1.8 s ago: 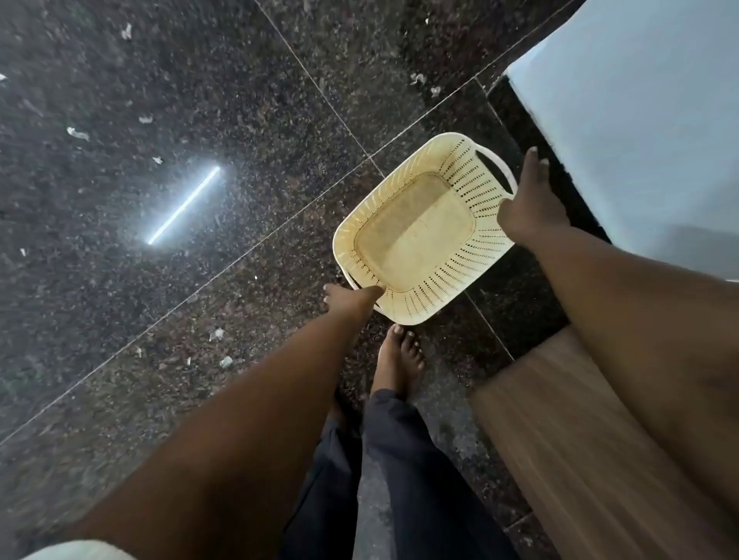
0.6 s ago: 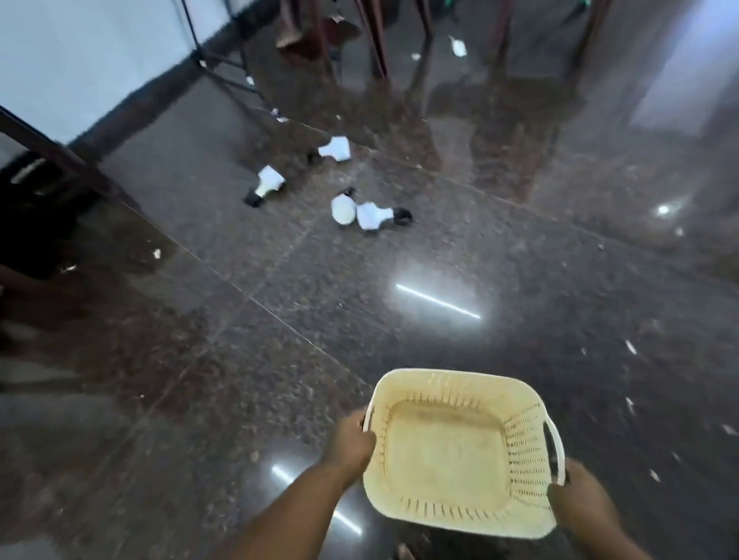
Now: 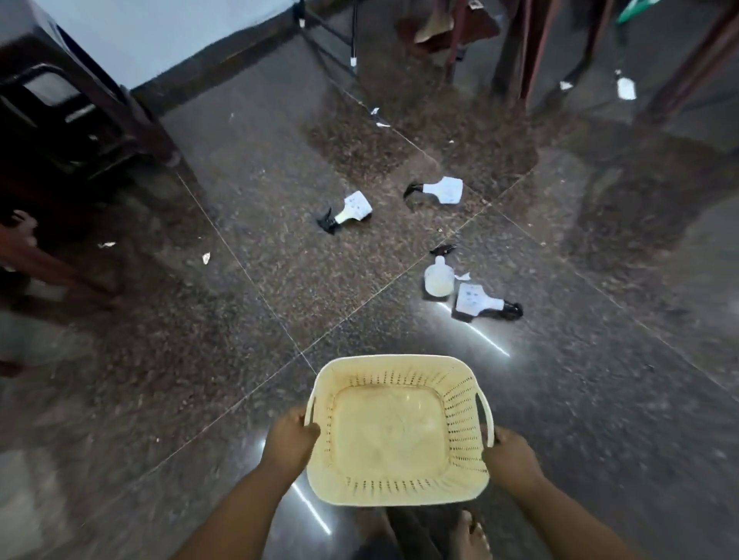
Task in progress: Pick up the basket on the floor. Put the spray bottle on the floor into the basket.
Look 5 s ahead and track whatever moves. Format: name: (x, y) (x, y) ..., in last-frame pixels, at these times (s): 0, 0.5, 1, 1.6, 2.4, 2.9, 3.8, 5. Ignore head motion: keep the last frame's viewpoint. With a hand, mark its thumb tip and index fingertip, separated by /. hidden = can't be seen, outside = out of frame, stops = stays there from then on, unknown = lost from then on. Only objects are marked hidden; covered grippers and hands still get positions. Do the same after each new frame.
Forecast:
cream plastic basket: (396, 431) (355, 248) (368, 225) (384, 226) (387, 220) stops
white spray bottle with black trigger: (439, 276) (439, 276) (439, 276) (439, 276) (439, 276) (438, 278) (434, 275) (396, 249)
white spray bottle with black trigger: (480, 301) (480, 301) (480, 301) (480, 301) (480, 301) (475, 306) (465, 298) (410, 230)
left hand: (310, 435)/(325, 427) (292, 247)/(304, 242) (323, 218)/(329, 218) (349, 214)/(358, 211) (448, 233)/(450, 227) (446, 252)/(449, 241) (462, 259)/(458, 257) (399, 231)/(394, 237)
right hand: (484, 454)/(472, 452) (414, 269)/(405, 270) (407, 245)/(403, 244) (406, 256)/(406, 256) (500, 286)/(498, 284) (512, 301)/(520, 298) (477, 290)/(483, 295) (411, 217)/(415, 219)

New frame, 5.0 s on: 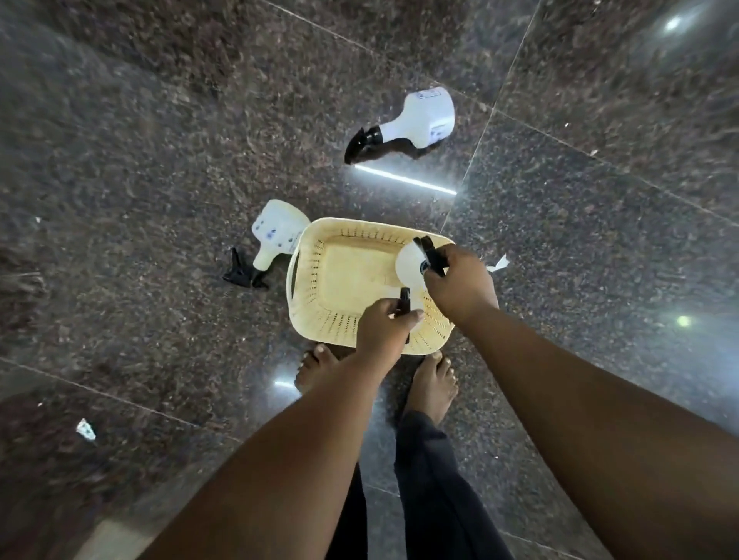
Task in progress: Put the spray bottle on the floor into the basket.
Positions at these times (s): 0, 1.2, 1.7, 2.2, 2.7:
white spray bottle with black trigger: (416, 261) (401, 255) stops
left hand: (425, 311)/(413, 313) (445, 317)/(433, 310) (270, 234)/(270, 228) (282, 257)/(246, 233) (276, 264)/(264, 274)
right hand: (430, 267)/(432, 259) (419, 263)/(416, 256) (385, 189)/(383, 175) (379, 162)/(346, 132) (401, 153)/(401, 142)

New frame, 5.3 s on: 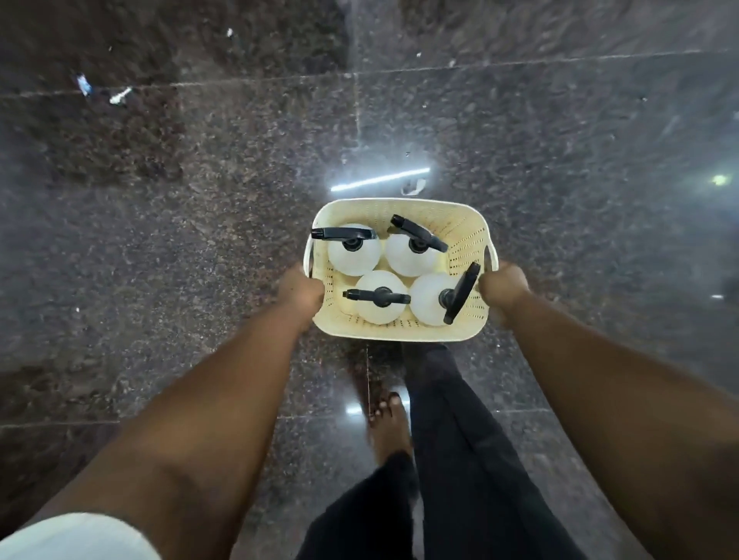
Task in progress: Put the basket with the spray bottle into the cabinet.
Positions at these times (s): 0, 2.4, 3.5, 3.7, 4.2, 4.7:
cream plastic basket: (400, 270) outside outside outside outside outside
white spray bottle with black trigger: (439, 298) outside outside outside outside outside
white spray bottle with black trigger: (412, 248) outside outside outside outside outside
white spray bottle with black trigger: (380, 297) outside outside outside outside outside
white spray bottle with black trigger: (353, 248) outside outside outside outside outside
left hand: (312, 289)/(319, 280) outside outside outside outside outside
right hand: (485, 281)/(479, 278) outside outside outside outside outside

